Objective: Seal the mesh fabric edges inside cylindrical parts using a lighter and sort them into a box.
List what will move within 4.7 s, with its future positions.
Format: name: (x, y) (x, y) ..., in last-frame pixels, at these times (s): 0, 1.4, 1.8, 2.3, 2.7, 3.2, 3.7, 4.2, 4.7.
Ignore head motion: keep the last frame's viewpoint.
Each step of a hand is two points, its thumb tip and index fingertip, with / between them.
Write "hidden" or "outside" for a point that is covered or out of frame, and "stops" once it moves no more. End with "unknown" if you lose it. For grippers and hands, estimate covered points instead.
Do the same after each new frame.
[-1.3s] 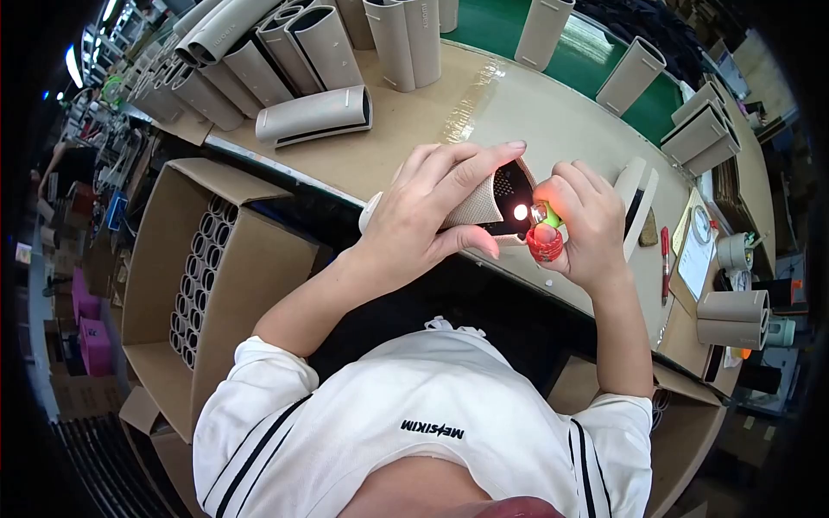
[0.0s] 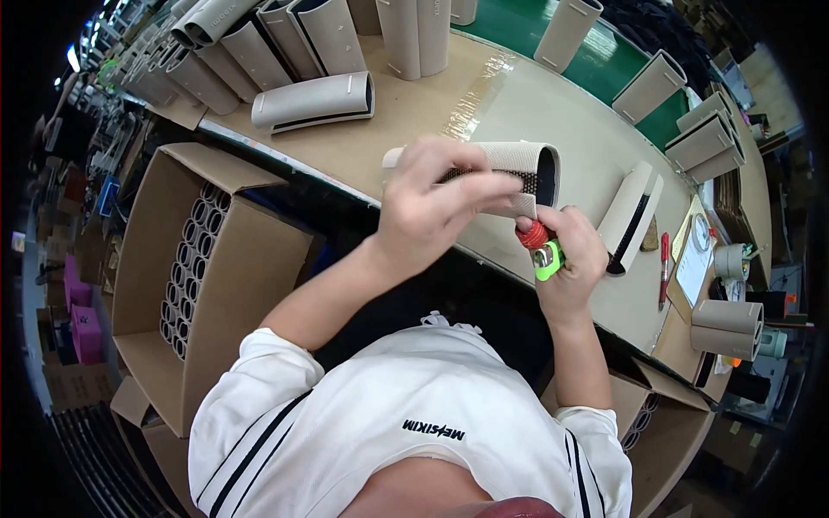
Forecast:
green lighter: (547, 259) (562, 251) (572, 217) (560, 239) (587, 268) (570, 228) (587, 171) (639, 78) (601, 214)
beige mesh-covered cylindrical shell: (486, 177) (511, 188) (490, 206) (484, 204) (520, 218) (448, 140) (478, 54) (501, 46) (498, 52)
beige mesh-covered cylindrical shell: (567, 32) (567, 32) (567, 32) (567, 32) (567, 32) (567, 32) (567, 32) (615, 48) (554, 183)
left hand: (501, 213)/(518, 170) (504, 222)/(522, 190) (520, 242)/(534, 145) (506, 213)/(518, 130) (507, 246)/(512, 150) (346, 105)/(389, 102) (483, 63)/(441, 9) (515, 96)/(475, 26) (527, 222)/(561, 151)
right hand: (512, 227)/(526, 215) (513, 243)/(540, 224) (532, 237)/(555, 210) (517, 253)/(527, 220) (515, 259)/(553, 182) (529, 241)/(548, 204) (572, 177)/(578, 164) (636, 87)/(638, 74) (571, 231)/(595, 199)

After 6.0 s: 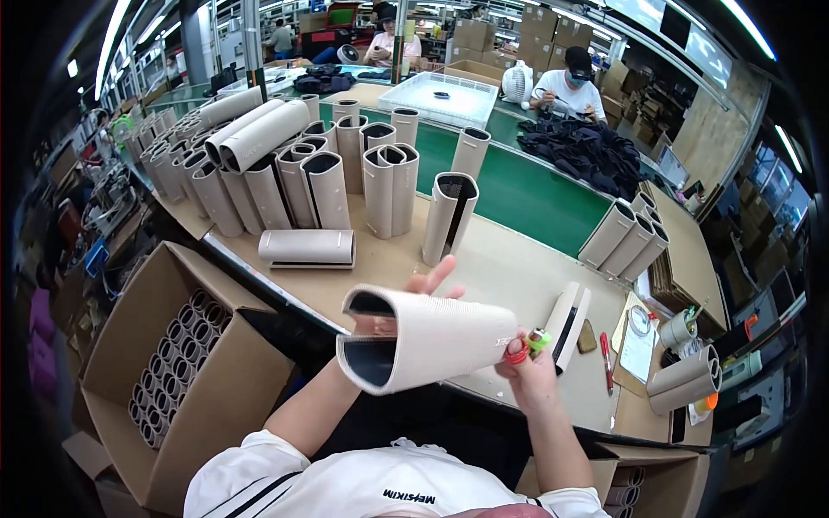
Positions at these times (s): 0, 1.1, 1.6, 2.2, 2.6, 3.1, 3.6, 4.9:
green lighter: (536, 341) (519, 349) (515, 353) (509, 332) (508, 343) (530, 321) (514, 368) (494, 370)
beige mesh-covered cylindrical shell: (427, 339) (463, 329) (472, 314) (454, 314) (472, 309) (471, 309) (473, 319) (443, 307)
left hand: (365, 312)/(431, 266) (472, 351)/(479, 285) (474, 341)/(485, 303) (478, 346)/(495, 319) (471, 339)/(483, 320) (468, 340)/(476, 281) (467, 329)/(478, 284) (471, 344)/(482, 331)
right hand: (509, 348)/(499, 341) (489, 350)/(491, 334) (486, 352)/(490, 333) (483, 343)/(505, 316) (481, 350)/(495, 334) (507, 330)/(524, 310) (501, 347)/(507, 334) (477, 352)/(483, 342)

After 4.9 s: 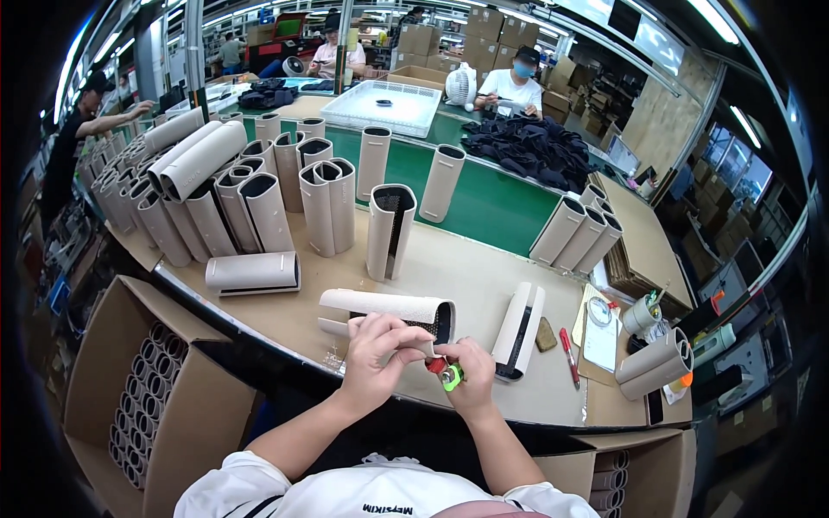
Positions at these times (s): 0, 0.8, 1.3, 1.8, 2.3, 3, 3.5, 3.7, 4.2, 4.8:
green lighter: (451, 376) (456, 347) (453, 345) (433, 372) (456, 341) (449, 368) (497, 356) (466, 339) (468, 372) (475, 347)
beige mesh-covered cylindrical shell: (389, 319) (389, 321) (391, 323) (370, 315) (392, 313) (418, 314) (414, 367) (407, 338) (412, 331) (414, 335)
left hand: (423, 353)/(431, 339) (426, 357)/(423, 333) (430, 350)/(438, 338) (413, 344)/(432, 336) (425, 347)/(431, 332) (421, 345)/(423, 342) (417, 370)/(423, 326) (426, 354)/(414, 299) (440, 369)/(415, 293) (437, 377)/(426, 298)
right hand: (431, 359)/(435, 349) (439, 359)/(447, 342) (431, 361)/(446, 343) (431, 369)/(436, 337) (433, 358)/(449, 337) (441, 348)/(443, 336) (456, 371)/(453, 351) (437, 364)/(459, 326) (443, 354)/(461, 335) (445, 363)/(462, 338)

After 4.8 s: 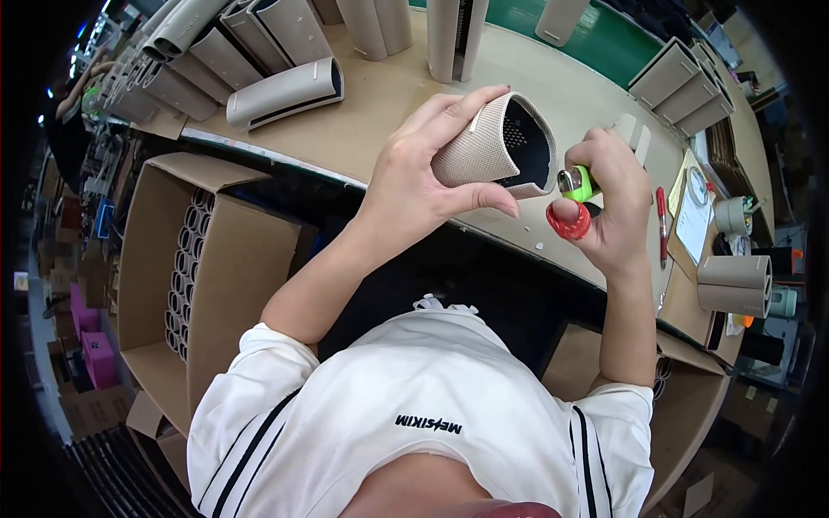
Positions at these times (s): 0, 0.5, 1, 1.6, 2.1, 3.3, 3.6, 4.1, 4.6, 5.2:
green lighter: (575, 183) (560, 241) (570, 217) (509, 185) (544, 163) (611, 110) (577, 153) (571, 176) (527, 251) (626, 190)
beige mesh-covered cylindrical shell: (490, 150) (484, 148) (486, 153) (431, 115) (493, 132) (414, 17) stops
beige mesh-covered cylindrical shell: (561, 19) (561, 19) (561, 19) (561, 19) (561, 19) (527, 68) (493, 118) (486, 129) (444, 140) (490, 203)
left hand: (516, 216)/(510, 98) (517, 213)/(508, 98) (497, 207)/(479, 108) (350, 72)/(375, 74) (441, 0)/outside (532, 118)/(487, 20) (522, 166)/(537, 86) (511, 172)/(521, 87) (450, 104)/(430, 63) (496, 196)/(503, 139)
right hand: (531, 198)/(557, 166) (517, 208)/(541, 175) (495, 219)/(532, 123) (487, 192)/(499, 180) (499, 187)/(520, 134) (579, 107)/(573, 76) (557, 168)/(572, 140) (536, 187)/(559, 160) (511, 262)/(506, 259) (579, 172)/(578, 163)

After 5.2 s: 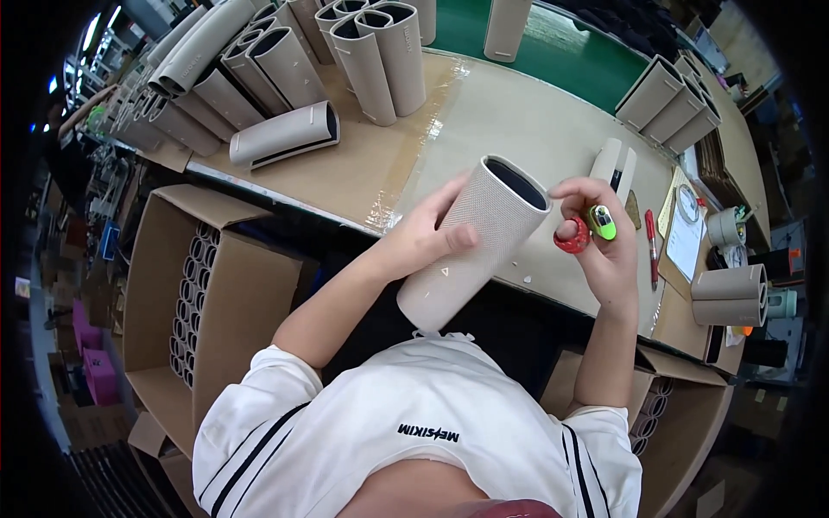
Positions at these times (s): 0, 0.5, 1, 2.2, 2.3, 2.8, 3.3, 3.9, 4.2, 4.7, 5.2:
green lighter: (602, 221) (528, 205) (534, 212) (515, 250) (533, 256) (640, 409) (745, 343) (638, 98) (576, 168) (542, 210) (569, 186)
beige mesh-covered cylindrical shell: (473, 242) (436, 192) (436, 187) (446, 197) (448, 186) (644, 302) (721, 311) (718, 319) stops
beige mesh-covered cylindrical shell: (649, 92) (649, 92) (649, 92) (649, 92) (649, 92) (649, 92) (649, 92) (605, 67) (491, 147) (454, 178) (475, 180)
left hand: (476, 237)/(487, 178) (474, 231)/(501, 155) (472, 227)/(497, 153) (472, 218)/(436, 142) (474, 227)/(449, 155) (613, 354)/(676, 265) (494, 211)/(505, 166) (484, 183)/(484, 136) (504, 195)/(492, 103) (465, 220)/(478, 137) (479, 224)/(459, 136)
right hand: (554, 208)/(556, 199) (498, 223)/(519, 196) (501, 224)/(523, 195) (481, 257)/(499, 166) (507, 251)/(540, 177) (652, 359)/(667, 332) (750, 332)/(772, 309) (626, 95)/(625, 78) (544, 193)/(559, 137) (514, 214)/(540, 194) (536, 211)/(537, 189)

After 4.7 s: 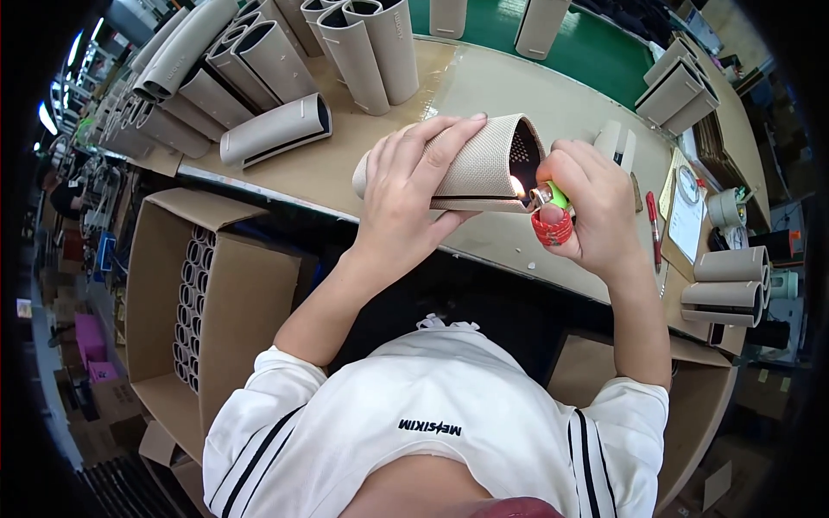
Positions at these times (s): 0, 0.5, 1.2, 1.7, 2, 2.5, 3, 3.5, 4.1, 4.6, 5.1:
green lighter: (549, 197) (578, 171) (566, 188) (535, 198) (528, 247) (522, 218) (525, 274) (527, 222) (538, 252) (534, 220) (527, 273)
beige mesh-covered cylindrical shell: (456, 166) (478, 167) (458, 243) (439, 192) (453, 223) (441, 201) (446, 194) (447, 201) (448, 196) (457, 196) (455, 192)
left hand: (469, 208)/(481, 123) (484, 213)/(460, 122) (486, 256)/(483, 161) (468, 227)/(492, 145) (480, 240)/(486, 149) (486, 242)/(488, 155) (485, 234)/(488, 147) (489, 245)/(500, 155) (490, 235)/(494, 150) (497, 244)/(502, 151) (497, 234)/(492, 143)
right hand: (521, 201)/(546, 180) (545, 199)/(544, 175) (538, 190)/(532, 186) (500, 216)/(525, 187) (489, 248)/(523, 212) (485, 237)/(515, 201) (479, 267)/(503, 220) (489, 245)/(520, 204) (480, 273)/(494, 212) (505, 230)/(530, 208) (508, 224)/(519, 210)

